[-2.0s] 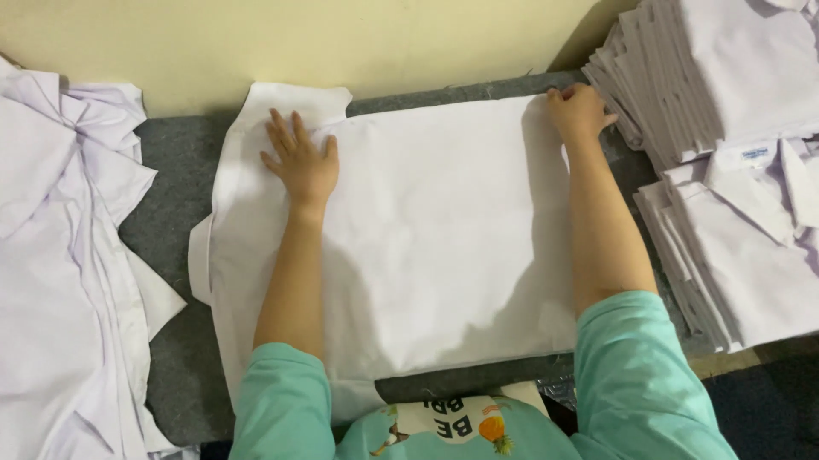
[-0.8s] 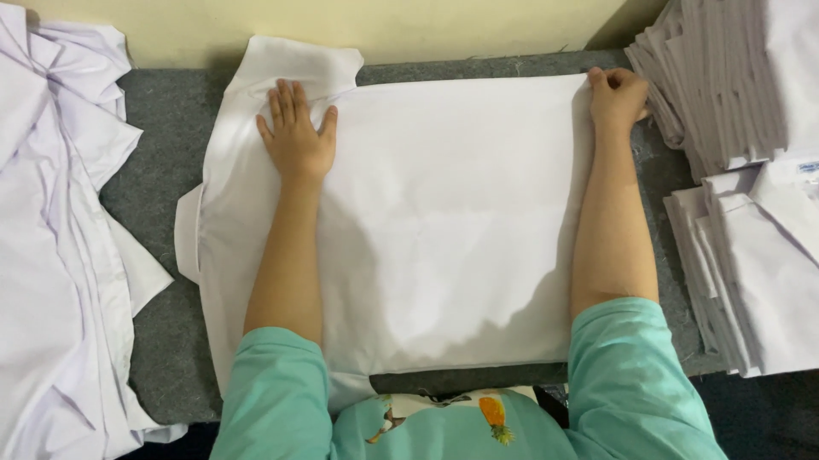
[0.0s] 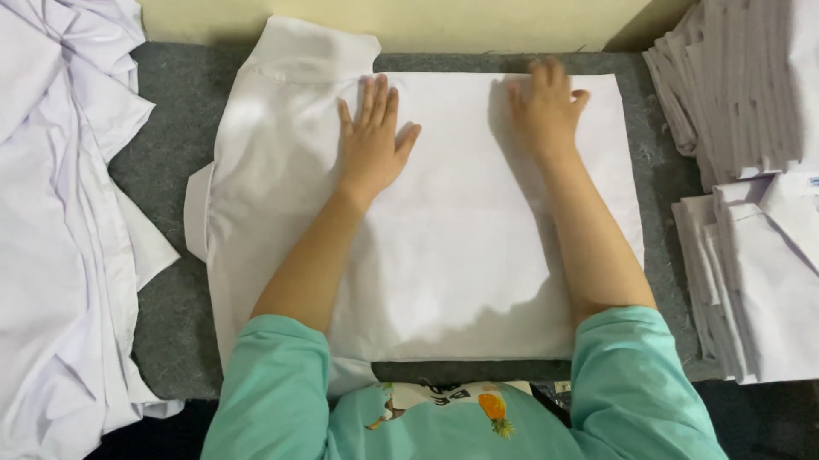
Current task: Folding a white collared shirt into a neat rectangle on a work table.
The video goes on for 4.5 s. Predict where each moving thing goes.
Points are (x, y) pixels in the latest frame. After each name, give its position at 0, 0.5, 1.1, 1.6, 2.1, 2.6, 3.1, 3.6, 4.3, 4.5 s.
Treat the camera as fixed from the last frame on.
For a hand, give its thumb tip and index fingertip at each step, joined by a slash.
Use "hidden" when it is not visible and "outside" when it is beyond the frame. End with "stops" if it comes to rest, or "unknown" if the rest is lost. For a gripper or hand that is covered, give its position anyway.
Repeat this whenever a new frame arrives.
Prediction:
white collared shirt: (416, 215) (417, 214) (417, 213) (417, 210) (420, 234) (423, 246) (421, 250) (417, 250) stops
left hand: (410, 124)/(387, 86) (362, 106)/(330, 81) (320, 100)/(278, 76) (403, 196)/(382, 158) (325, 260)/(314, 214) (330, 283)/(305, 237) (384, 314)/(366, 266) (289, 310)/(258, 273) (202, 254)/(176, 250) (249, 234)/(217, 217)
right hand: (508, 82)/(538, 67) (535, 81)/(588, 72) (549, 83)/(604, 74) (418, 191)/(444, 148) (555, 236)/(578, 199) (585, 254)/(632, 228) (472, 302)/(494, 259) (596, 304)/(616, 271) (605, 299)/(626, 273) (604, 299)/(626, 273)

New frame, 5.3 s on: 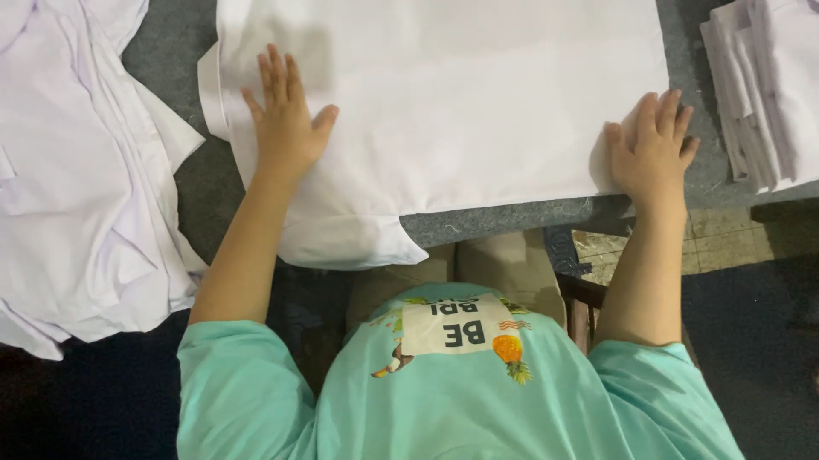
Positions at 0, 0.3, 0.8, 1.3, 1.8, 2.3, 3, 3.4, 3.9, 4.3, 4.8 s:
left hand: (334, 105)/(289, 55) (406, 86)/(376, 41) (378, 68)/(360, 32) (448, 47)/(432, 5) outside outside outside outside outside outside outside
right hand: (615, 117)/(658, 89) (466, 100)/(487, 47) (556, 27)/outside (486, 27)/outside outside outside outside outside outside outside outside

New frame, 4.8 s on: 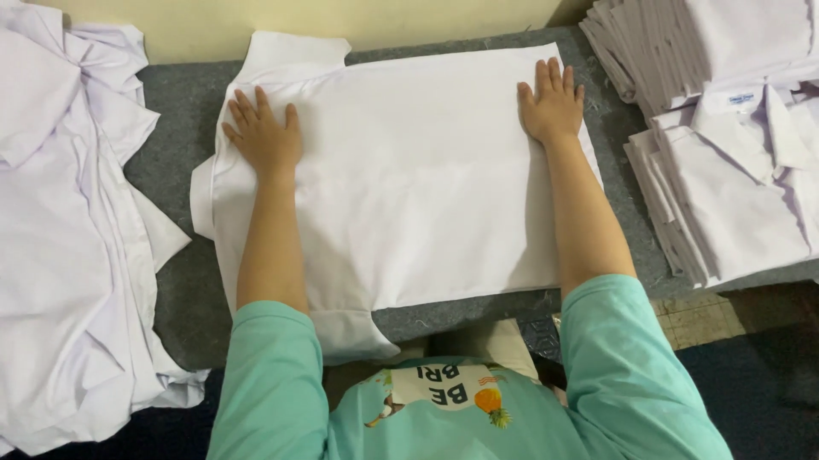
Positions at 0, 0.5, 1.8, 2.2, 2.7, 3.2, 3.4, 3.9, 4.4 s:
white collared shirt: (394, 181) (399, 182) (399, 183) (398, 192) (404, 192) (400, 191) (400, 190) (398, 200) (400, 213)
left hand: (289, 106)/(255, 89) (292, 106)/(256, 88) (367, 224)/(342, 189) (313, 255)/(285, 224) (322, 298)/(298, 264) (258, 342)/(239, 319) (244, 346)/(237, 345) (268, 353)/(281, 375) (275, 352)/(281, 358)
right hand: (523, 83)/(542, 61) (489, 94)/(506, 63) (454, 183)/(471, 153) (552, 197)/(574, 174) (540, 228)/(568, 199) (616, 254)/(641, 233) (631, 258)/(638, 259) (612, 271)/(629, 265) (613, 278)/(607, 262)

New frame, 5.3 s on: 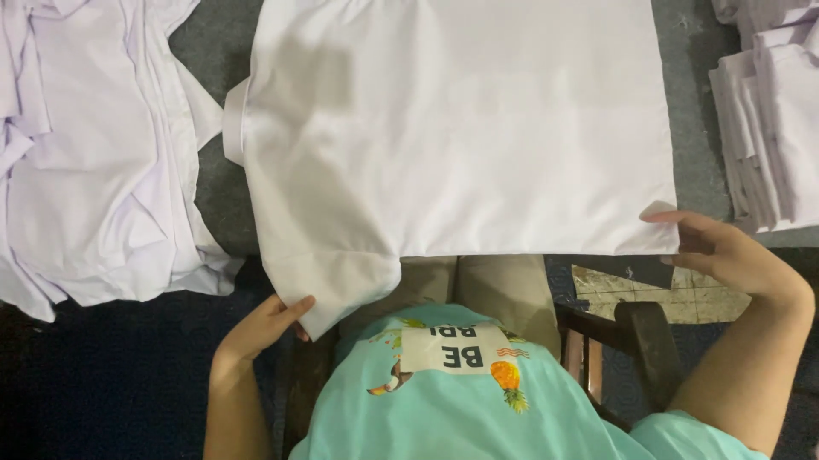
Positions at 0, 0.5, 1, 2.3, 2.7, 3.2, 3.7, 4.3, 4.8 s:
white collared shirt: (448, 121) (446, 122) (449, 82) (453, 105) stops
left hand: (311, 300)/(313, 318) (294, 314)/(308, 304) (278, 98)/(305, 108) (266, 171)/(258, 191) (259, 170)/(262, 180) (261, 164)/(256, 170) (258, 163)/(254, 168) (251, 158)/(253, 164) (244, 158)/(230, 148)
right hand: (671, 259)/(646, 225) (682, 234)/(663, 224) (667, 124)/(669, 127) (675, 146)/(671, 165) (666, 147)/(668, 163) (667, 144)/(669, 157) (664, 153)/(666, 164) (662, 148)/(665, 157) (660, 150)/(684, 150)

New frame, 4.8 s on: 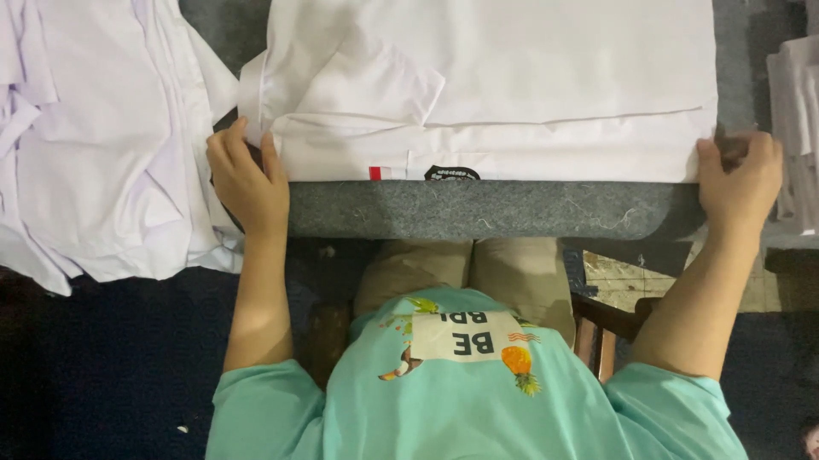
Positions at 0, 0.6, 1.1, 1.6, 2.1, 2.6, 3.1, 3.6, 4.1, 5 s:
left hand: (264, 137)/(248, 126) (417, 202)/(404, 154) (423, 209)/(406, 156) (356, 171)/(329, 130) (339, 161)/(315, 118) (517, 190)/(523, 150) (516, 192)/(525, 148) (514, 193)/(524, 151) (449, 198)/(452, 170) (437, 184)/(434, 147)
right hand: (705, 140)/(732, 141) (416, 84)/(428, 61) (406, 42)/(417, 42) (550, 115)/(574, 77) (683, 134)/(716, 107) (720, 118)/(730, 119) (716, 114)/(721, 117) (714, 110)/(731, 116) (728, 149)/(736, 150) (708, 136)/(712, 157)

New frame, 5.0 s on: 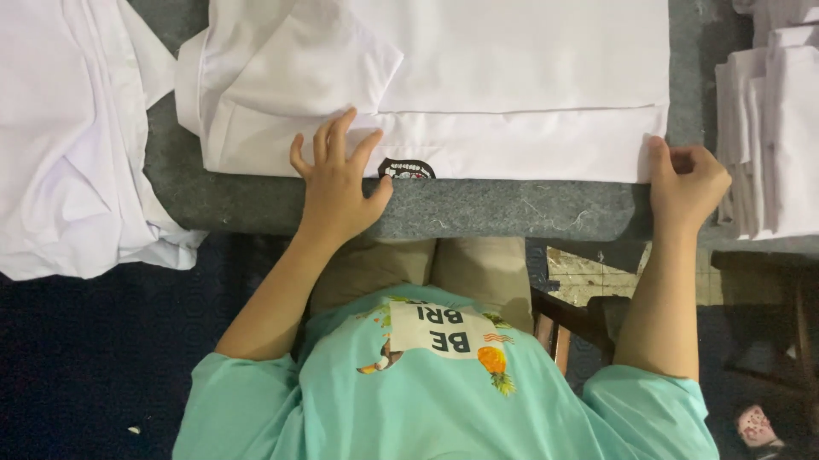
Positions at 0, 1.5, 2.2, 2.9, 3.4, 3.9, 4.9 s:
white collared shirt: (430, 84) (434, 76) (430, 77) (430, 76) (436, 72) (440, 83) (446, 75)
left hand: (387, 176)/(385, 137) (428, 105)/(404, 110) (425, 102)/(412, 97) (502, 193)/(512, 149) (223, 158)/(165, 135) (227, 166)/(198, 141) (346, 162)/(344, 125)
right hand: (658, 137)/(662, 158) (655, 125)/(662, 143) (655, 121)/(668, 137) (606, 136)/(657, 114) (649, 146)/(669, 164) (654, 159)/(669, 189) (363, 67)/(389, 40)

